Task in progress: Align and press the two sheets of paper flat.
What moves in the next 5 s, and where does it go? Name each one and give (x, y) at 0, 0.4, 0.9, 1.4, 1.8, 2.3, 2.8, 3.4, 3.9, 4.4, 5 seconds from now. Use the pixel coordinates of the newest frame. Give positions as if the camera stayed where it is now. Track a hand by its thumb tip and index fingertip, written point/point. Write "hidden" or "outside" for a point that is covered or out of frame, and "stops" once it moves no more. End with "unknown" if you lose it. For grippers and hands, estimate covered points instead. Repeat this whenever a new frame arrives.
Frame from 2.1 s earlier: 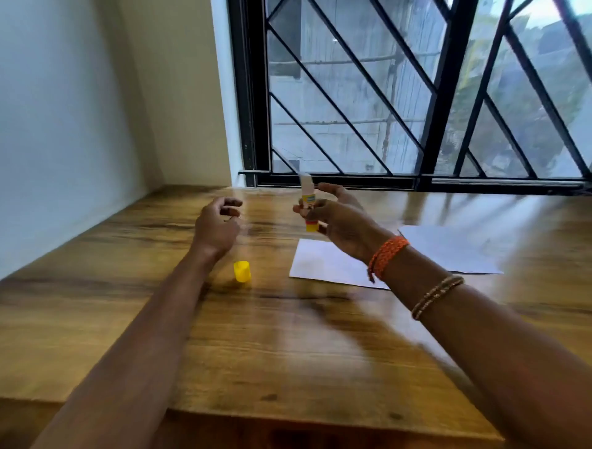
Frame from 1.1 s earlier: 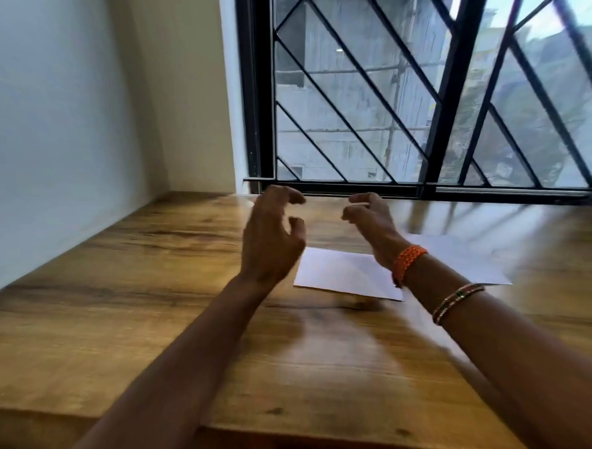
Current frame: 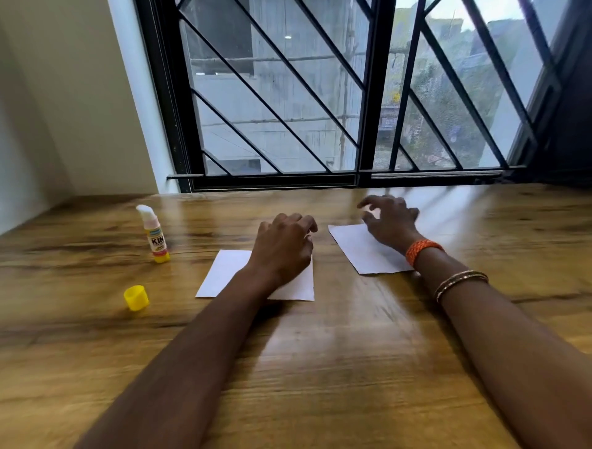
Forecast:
white paper sheet: (372, 249) (370, 254) (352, 241) (292, 242) (282, 270) (253, 271) (248, 276) (253, 274) (247, 280) (251, 280) (247, 287)
left hand: (309, 235)/(315, 226) (305, 234)/(314, 225) (338, 226)/(317, 244) (254, 219)/(250, 226) (209, 225)/(204, 245) (195, 230)/(193, 240) (194, 246)/(200, 250) (196, 259)/(206, 248) (206, 256)/(215, 241) (232, 267)/(241, 254) (227, 266)/(239, 254)
right hand: (365, 211)/(358, 205) (332, 221)/(325, 222) (346, 181)/(340, 180) (330, 237)/(338, 238) (319, 256)/(331, 259) (299, 254)/(310, 256) (291, 258)/(305, 255) (293, 254)/(309, 249) (291, 256)/(309, 250) (292, 257)/(308, 253) (289, 263)/(305, 260)

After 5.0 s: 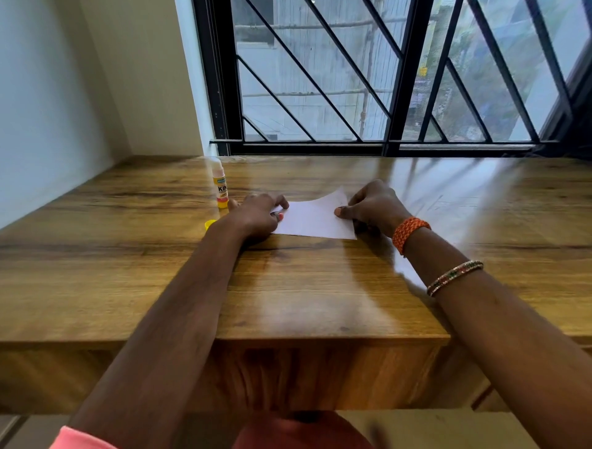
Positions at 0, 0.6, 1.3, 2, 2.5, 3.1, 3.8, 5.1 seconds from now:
left hand: (279, 212)/(287, 204) (276, 212)/(287, 209) (276, 212)/(282, 198) (277, 212)/(282, 198) (279, 216)/(282, 198) (287, 215)/(284, 198) (283, 214)/(284, 196) (279, 229)/(256, 190)
right hand: (333, 211)/(346, 210) (340, 212)/(354, 203) (299, 213)/(310, 202) (329, 232)/(342, 213) (269, 235)/(278, 215) (294, 233)/(299, 220) (279, 238)/(279, 220) (287, 208)/(285, 201)

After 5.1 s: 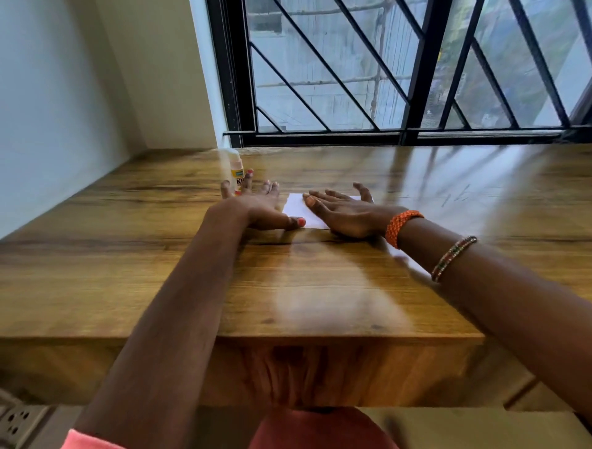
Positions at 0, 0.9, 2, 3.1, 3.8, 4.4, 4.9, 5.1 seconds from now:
white paper sheet: (312, 213) (312, 213) (312, 213) (327, 211) (325, 213) (333, 190) (322, 174) (324, 167)
white paper sheet: hidden hidden hidden (326, 211) (324, 214) (332, 191) (321, 176) (323, 168)
left hand: (300, 222)/(274, 182) (299, 223)/(287, 194) (354, 210)/(347, 194) (294, 187)/(289, 188) (303, 185)/(297, 163) (301, 141)/(308, 138) (269, 137)/(271, 138) (266, 134)/(266, 135)
right hand: (308, 201)/(304, 194) (293, 202)/(303, 189) (351, 213)/(360, 193) (346, 192)/(360, 162) (312, 193)/(312, 184) (320, 144)/(323, 150) (352, 147)/(353, 154) (358, 137)/(354, 145)

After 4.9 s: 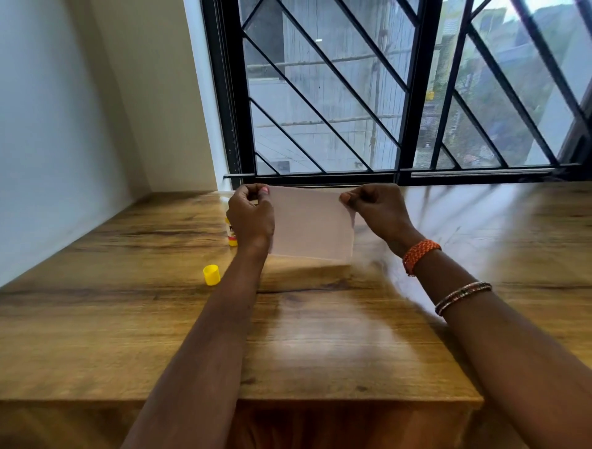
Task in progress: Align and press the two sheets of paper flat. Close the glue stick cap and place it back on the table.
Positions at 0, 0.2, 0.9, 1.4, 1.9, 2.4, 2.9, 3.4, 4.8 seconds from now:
glue stick with yellow base: (229, 226) (229, 226) (229, 226) (229, 226) (229, 226) (229, 226) (229, 226) (229, 226) (312, 185)
white paper sheet: (311, 222) (312, 215) (320, 217) (312, 214) (312, 211) (327, 231) (328, 225) (385, 295) (389, 309)
white paper sheet: (311, 222) (312, 215) (320, 217) (312, 214) (312, 210) (327, 231) (328, 224) (383, 294) hidden
left hand: (260, 187)/(263, 187) (258, 185)/(258, 185) (285, 199)/(272, 197) (273, 201)/(257, 201) (269, 195)/(259, 198) (293, 206)/(284, 204) (294, 203)/(277, 198) (352, 261)/(333, 232) (317, 183)/(328, 180)
right hand: (339, 195)/(341, 202) (344, 187)/(341, 194) (349, 189)/(355, 190) (395, 178)/(397, 182) (343, 206)/(351, 211) (366, 196)/(364, 198) (356, 221)/(364, 212) (422, 266)/(438, 214) (327, 206)/(313, 217)

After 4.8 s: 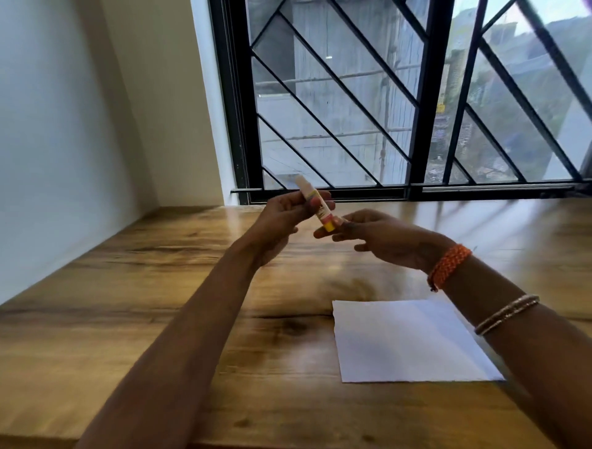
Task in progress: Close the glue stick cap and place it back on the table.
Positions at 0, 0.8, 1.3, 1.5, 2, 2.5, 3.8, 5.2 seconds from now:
left hand: (321, 202)/(333, 198) (328, 203)/(330, 207) (320, 192)/(317, 211) (319, 196)/(319, 211) (317, 191)/(316, 208) (319, 197)/(330, 201) (320, 209)/(320, 212) (316, 209)/(295, 199)
right hand: (332, 225)/(317, 236) (331, 220)/(335, 227) (337, 221)/(328, 215) (329, 227)/(340, 211) (324, 226)/(333, 217) (335, 207)/(346, 211) (331, 228)/(342, 215) (322, 220)/(336, 216)

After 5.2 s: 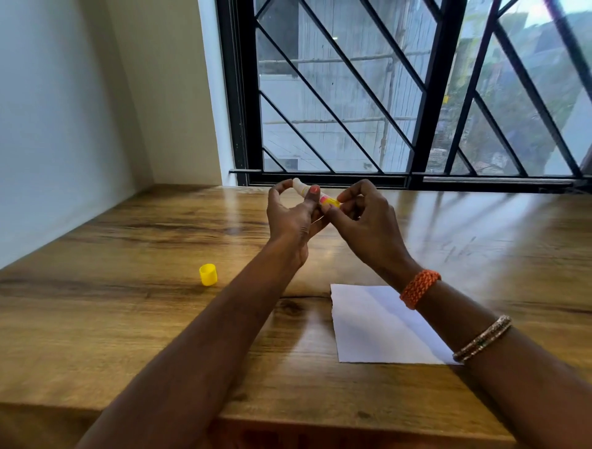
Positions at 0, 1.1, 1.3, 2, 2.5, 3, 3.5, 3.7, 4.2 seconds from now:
left hand: (319, 191)/(297, 180) (317, 191)/(295, 182) (318, 191)/(294, 182) (325, 188)/(301, 186) (323, 188)/(296, 186) (327, 177)/(301, 171) (326, 185)/(299, 176) (331, 180)/(304, 166) (329, 181)/(300, 176)
right hand: (325, 202)/(339, 199) (328, 205)/(334, 211) (323, 209)/(335, 210) (331, 199)/(333, 202) (327, 202)/(335, 198) (332, 204)/(336, 189) (335, 199)/(338, 194) (333, 190)/(345, 191) (335, 200)/(345, 192)

